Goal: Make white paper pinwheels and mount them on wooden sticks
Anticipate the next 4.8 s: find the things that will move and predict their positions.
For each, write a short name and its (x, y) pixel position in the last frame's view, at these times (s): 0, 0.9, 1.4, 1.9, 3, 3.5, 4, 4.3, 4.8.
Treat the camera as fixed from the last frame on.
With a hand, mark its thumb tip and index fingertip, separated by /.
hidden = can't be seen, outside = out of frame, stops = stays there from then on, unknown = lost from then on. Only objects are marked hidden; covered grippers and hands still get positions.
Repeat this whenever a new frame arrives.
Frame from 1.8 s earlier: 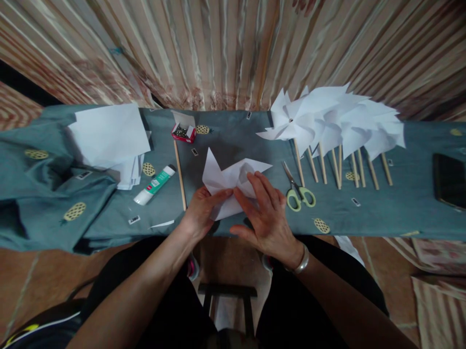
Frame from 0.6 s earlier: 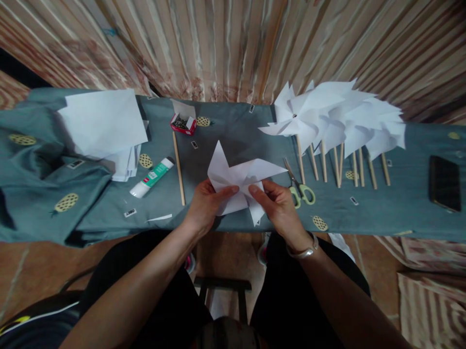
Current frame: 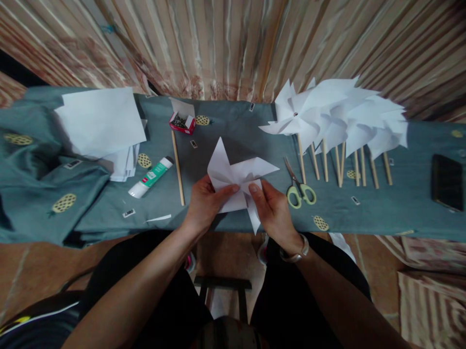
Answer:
white paper pinwheel: (242, 182) (241, 186) (239, 185) (233, 184) (87, 137) (93, 137) (101, 138) stops
left hand: (242, 187)/(234, 179) (242, 188)/(235, 176) (240, 187)/(234, 175) (236, 187)/(231, 174) (94, 147)/(71, 136) (100, 147)/(81, 137) (108, 146)/(87, 135) (108, 147)/(89, 134) (107, 144)/(94, 138)
right hand: (250, 186)/(249, 198) (242, 190)/(242, 186) (239, 188)/(239, 187) (233, 191)/(235, 192) (179, 121)/(178, 121) (180, 119)/(180, 119) (177, 118)/(178, 119) (179, 118)/(180, 120) (179, 121)/(180, 121)

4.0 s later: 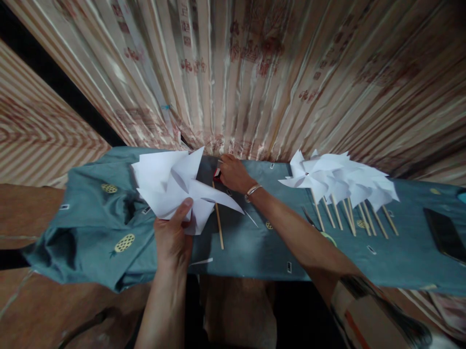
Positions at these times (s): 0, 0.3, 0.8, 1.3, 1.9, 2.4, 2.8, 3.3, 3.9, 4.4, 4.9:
white paper pinwheel: (189, 194) (190, 194) (191, 194) (191, 196) (192, 195) (215, 199) (241, 197) (251, 197) (251, 199) (258, 203) (272, 210)
silver thumbtack: hidden hidden hidden hidden hidden hidden (286, 220) (287, 219) (289, 219) (285, 227) (304, 226)
left hand: (193, 200)/(181, 192) (193, 200)/(181, 191) (195, 199)/(183, 194) (196, 200)/(184, 193) (196, 200)/(182, 191) (219, 203)/(206, 196) (245, 200)/(233, 197) (256, 201)/(244, 197) (255, 203)/(245, 200) (260, 206)/(250, 203) (274, 212)/(265, 207)
right hand: (221, 172)/(220, 172) (223, 172)/(220, 172) (222, 174)/(220, 172) (222, 172)/(220, 173) (223, 173)/(219, 177) (275, 218)/(272, 222) (289, 224)/(283, 222) (278, 223)/(271, 223) (293, 222)/(287, 221) (285, 229)/(278, 232) (310, 229)/(307, 228)

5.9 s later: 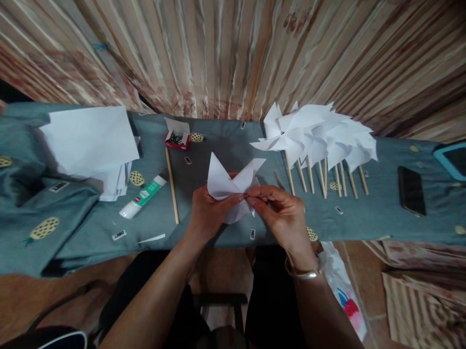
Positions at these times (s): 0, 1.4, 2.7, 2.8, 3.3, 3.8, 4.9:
white paper pinwheel: (238, 191) (242, 197) (243, 200) (243, 200) (243, 199) (241, 198) (250, 203)
silver thumbtack: (245, 196) (248, 205) stops
left hand: (246, 195)/(239, 188) (252, 204)/(247, 188) (252, 206)/(249, 192) (252, 206)/(249, 191) (253, 210)/(245, 195) (252, 208)/(243, 189) (252, 209)/(244, 201)
right hand: (249, 199)/(248, 197) (253, 208)/(249, 210) (253, 209)/(250, 212) (253, 209)/(251, 212) (254, 206)/(250, 211) (253, 206)/(250, 207) (253, 208)/(252, 203)

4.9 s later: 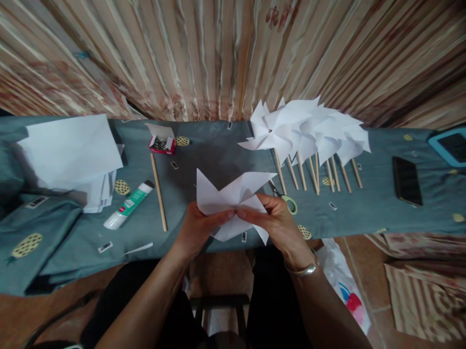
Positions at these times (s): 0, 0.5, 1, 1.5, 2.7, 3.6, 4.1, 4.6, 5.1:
white paper pinwheel: (235, 207) (234, 207) (234, 207) (235, 208) (233, 212) (237, 226) (270, 217) (261, 239) (249, 246)
wooden stick: (159, 192) (159, 192) (159, 192) (159, 192) (159, 192) (159, 192) (158, 192) (179, 201) (193, 201)
left hand: (237, 213)/(231, 205) (234, 212)/(228, 206) (235, 212)/(231, 209) (234, 213)/(228, 211) (235, 217)/(229, 213) (243, 240)/(239, 226) (169, 204)/(167, 190) (173, 219)/(179, 201) (206, 197)/(207, 194)
right hand: (237, 212)/(237, 207) (236, 213)/(233, 206) (234, 212)/(232, 205) (235, 213)/(233, 207) (234, 218)/(232, 212) (242, 227)/(237, 218) (274, 221)/(270, 213) (268, 240)/(265, 240) (254, 245)/(254, 253)

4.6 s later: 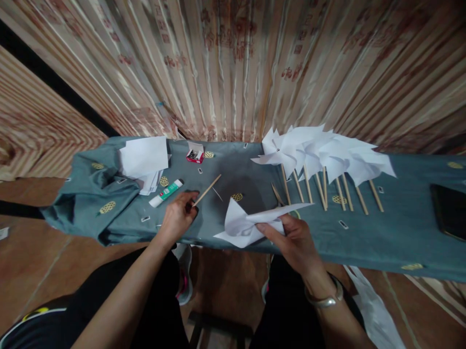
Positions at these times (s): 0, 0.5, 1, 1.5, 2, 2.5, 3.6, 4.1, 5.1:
white paper pinwheel: (253, 225) (244, 233) (256, 231) (253, 232) (254, 232) (254, 232) (251, 237) (248, 239) (244, 238)
wooden stick: (199, 198) (210, 200) (225, 223) (222, 231) (224, 233) (225, 233) (216, 235) (204, 239) (200, 241)
left hand: (192, 207)/(199, 195) (219, 195)/(220, 194) (238, 219)/(238, 219) (236, 224)/(241, 226) (238, 226)/(244, 228) (237, 226)/(244, 228) (219, 233)/(237, 226) (216, 237)/(235, 231) (213, 236)/(230, 234)
right hand: (257, 225)/(257, 228) (248, 232)/(248, 240) (267, 232)/(259, 230) (263, 233)/(258, 227) (264, 229)/(258, 224) (263, 230)/(258, 225) (260, 234)/(257, 216) (251, 236)/(247, 224) (244, 231)/(241, 226)

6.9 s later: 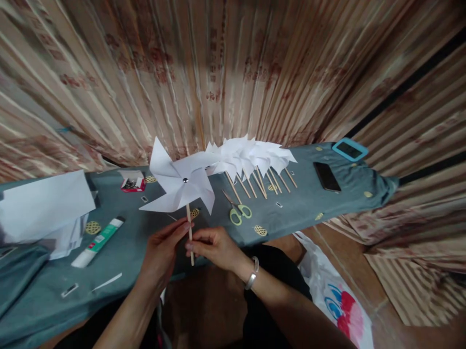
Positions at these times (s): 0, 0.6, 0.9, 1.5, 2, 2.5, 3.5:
white paper pinwheel: (185, 180) (207, 189) (207, 188) (210, 189) stops
wooden stick: (189, 224) (204, 229) (204, 226) (204, 228) (204, 230) (204, 230) (208, 234)
silver thumbtack: (185, 180) (207, 189) (207, 188) (210, 189) stops
left hand: (193, 223)/(187, 219) (208, 229)/(204, 223) (206, 227)/(205, 221) (207, 228)/(205, 236) (209, 230)/(206, 226) (208, 229)/(205, 224) (211, 230)/(211, 226)
right hand: (183, 247)/(186, 254) (221, 202)/(219, 203) (212, 217)/(211, 231) (201, 237)/(199, 255) (234, 201)/(233, 200) (221, 209)/(223, 215) (202, 220)/(205, 232)

